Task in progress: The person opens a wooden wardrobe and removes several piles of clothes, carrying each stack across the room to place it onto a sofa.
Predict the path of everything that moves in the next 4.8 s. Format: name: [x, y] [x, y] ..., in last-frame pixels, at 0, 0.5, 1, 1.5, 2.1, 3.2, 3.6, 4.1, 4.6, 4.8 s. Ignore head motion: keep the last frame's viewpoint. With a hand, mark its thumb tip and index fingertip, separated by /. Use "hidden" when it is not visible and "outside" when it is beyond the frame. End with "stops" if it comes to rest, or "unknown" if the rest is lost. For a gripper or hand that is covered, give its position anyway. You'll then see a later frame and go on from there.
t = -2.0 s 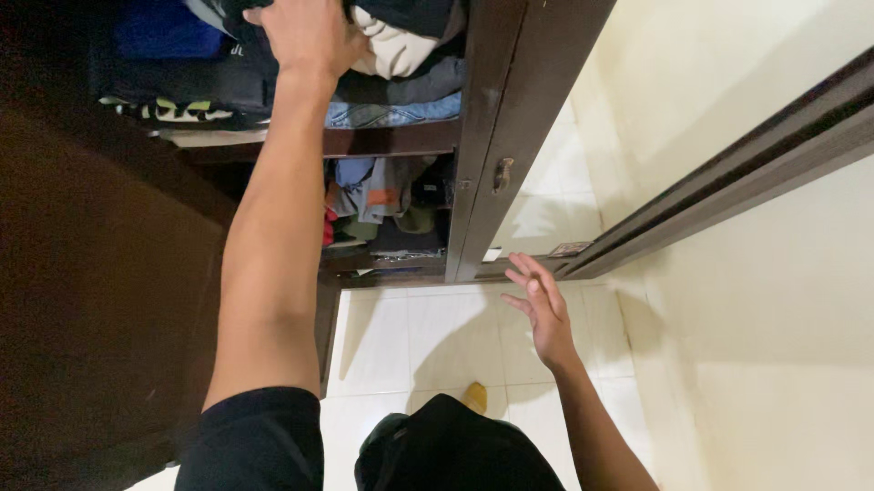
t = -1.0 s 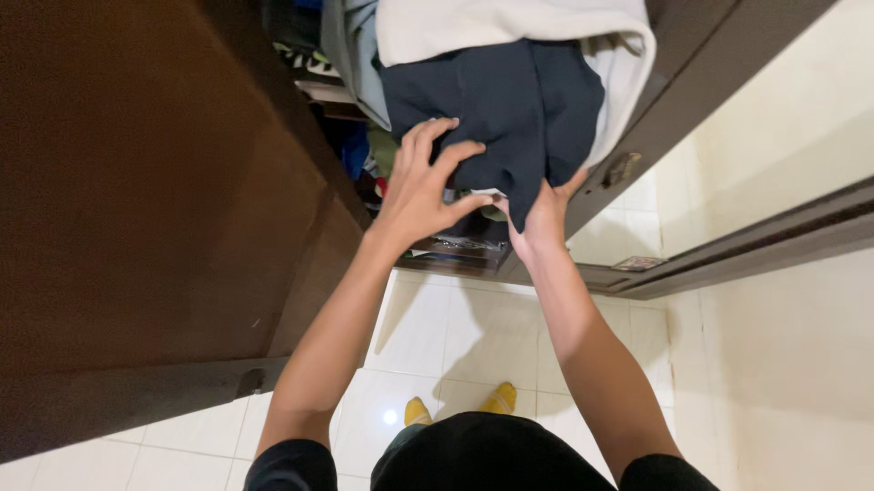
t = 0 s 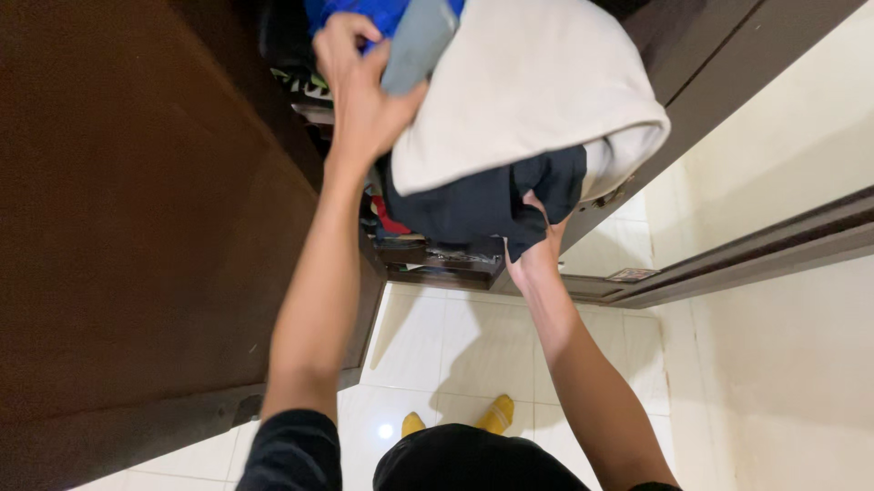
cream, black and gray clothes pile: [498, 109] [484, 220] [449, 340] [392, 479] outside outside outside outside outside outside
left hand: [419, 84]/[397, 47] [448, 317]/[364, 214] [405, 443]/[324, 341] outside outside outside outside outside outside outside
right hand: [527, 197]/[556, 174] [537, 282]/[536, 257] [543, 423]/[539, 350] outside/[505, 451] outside outside outside outside outside outside

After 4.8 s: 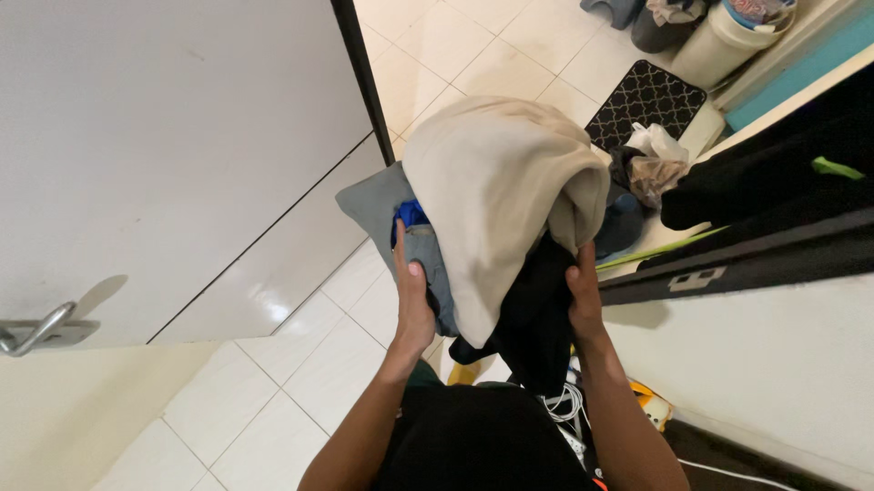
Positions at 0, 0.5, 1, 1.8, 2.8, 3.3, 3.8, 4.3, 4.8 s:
cream, black and gray clothes pile: [492, 232] [512, 145] [501, 75] outside outside outside outside outside outside
left hand: [411, 262]/[401, 220] [440, 70]/[434, 56] outside outside outside outside outside outside outside
right hand: [571, 272]/[574, 219] [581, 86]/[585, 61] outside outside outside outside outside outside outside

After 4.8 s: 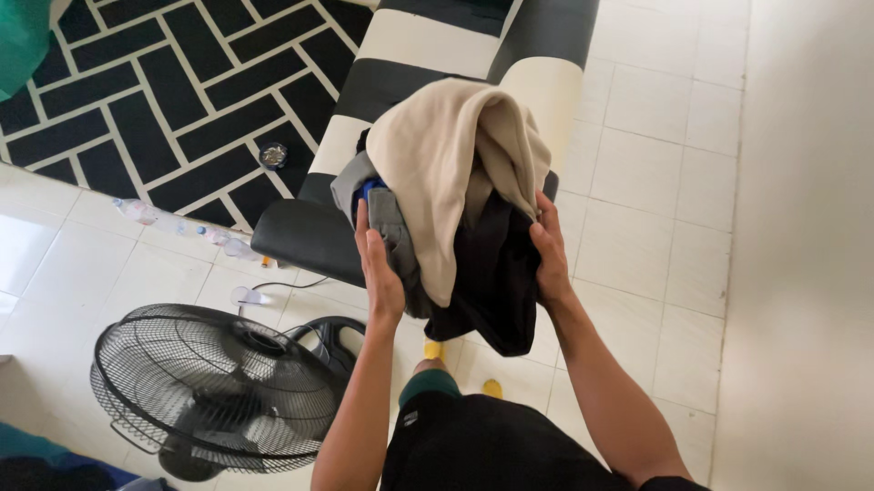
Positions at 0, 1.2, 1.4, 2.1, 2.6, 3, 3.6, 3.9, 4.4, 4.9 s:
cream, black and gray clothes pile: [451, 207] [397, 166] [397, 166] [397, 166] hidden hidden hidden hidden hidden hidden
left hand: [369, 233]/[361, 202] [415, 141]/[428, 129] [456, 153]/[473, 139] outside/[754, 470] outside outside outside outside outside outside
right hand: [534, 227]/[525, 189] [534, 172]/[531, 163] [589, 208]/[586, 192] outside outside outside outside outside outside outside

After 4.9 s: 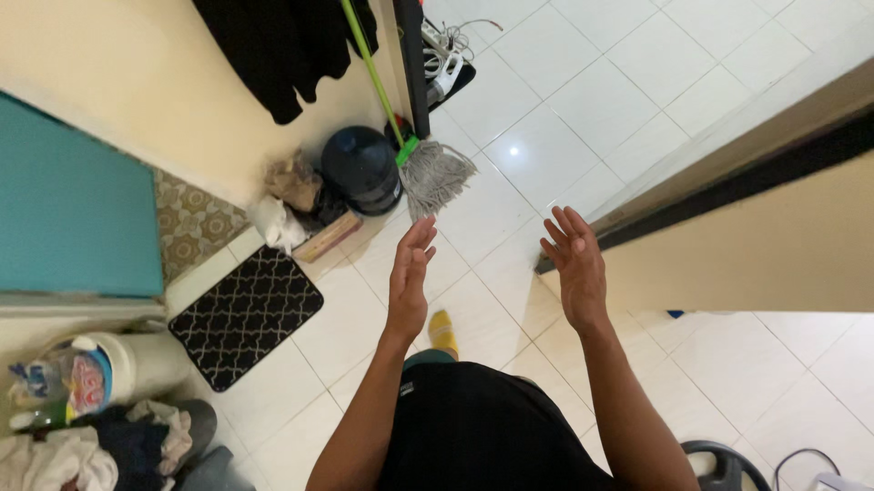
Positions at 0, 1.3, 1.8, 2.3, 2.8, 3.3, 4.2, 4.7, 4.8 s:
left hand: [419, 251]/[426, 218] outside outside outside outside outside outside outside outside
right hand: [579, 239]/[568, 209] outside outside outside outside outside outside outside outside

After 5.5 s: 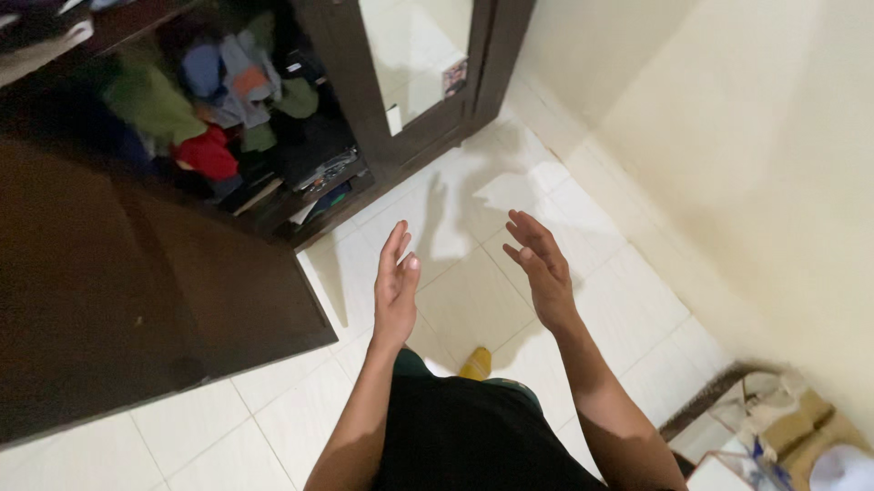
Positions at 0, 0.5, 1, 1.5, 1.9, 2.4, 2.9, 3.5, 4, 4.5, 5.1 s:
blue, red and green clothes pile: [167, 120] [167, 120] [167, 120] [186, 132] [187, 139] [193, 128] [211, 119] [243, 129] [239, 131] [294, 185] [344, 193]
left hand: [415, 260]/[400, 224] [304, 193]/[269, 173] [201, 116]/[125, 118] [184, 94]/[127, 82] [147, 93]/[116, 91] [222, 150]/[177, 142] [166, 138]/[162, 143] [181, 90]/[132, 105] [192, 121]/[176, 123] [270, 204]/[252, 201] [318, 222]/[286, 214]
right hand: [524, 250]/[520, 215] [381, 166]/[371, 139] [327, 127]/[315, 106] [347, 100]/[333, 75] [353, 102]/[341, 81] [281, 127]/[272, 107] [255, 119]/[261, 111] [283, 124]/[285, 115] [286, 104]/[269, 115] [329, 145]/[321, 156] [397, 166]/[377, 171]

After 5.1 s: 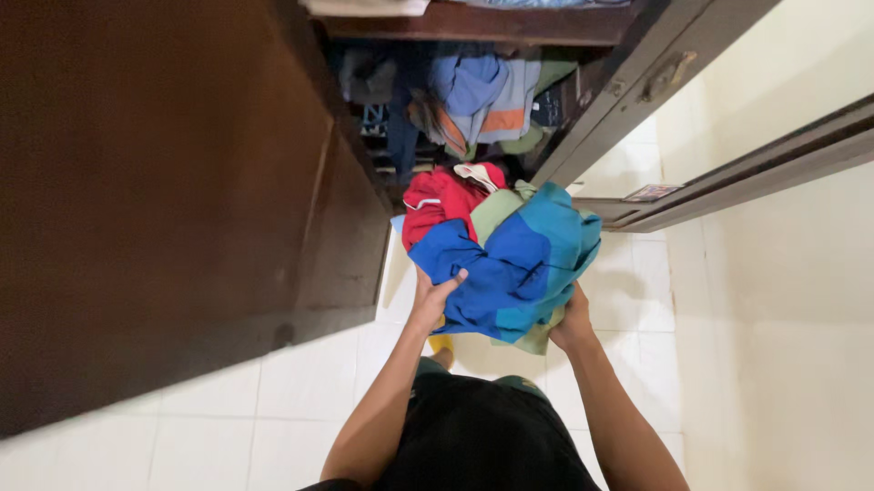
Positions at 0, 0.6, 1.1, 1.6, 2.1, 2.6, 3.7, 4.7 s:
blue, red and green clothes pile: [498, 256] [476, 383] [356, 482] outside [57, 444] outside outside outside
left hand: [464, 273]/[440, 241] [441, 418]/[406, 380] outside/[287, 489] outside outside/[41, 450] outside outside outside
right hand: [566, 274]/[541, 258] [565, 366]/[519, 347] [430, 444]/[389, 427] outside/[206, 485] [116, 389]/[103, 389] outside outside outside

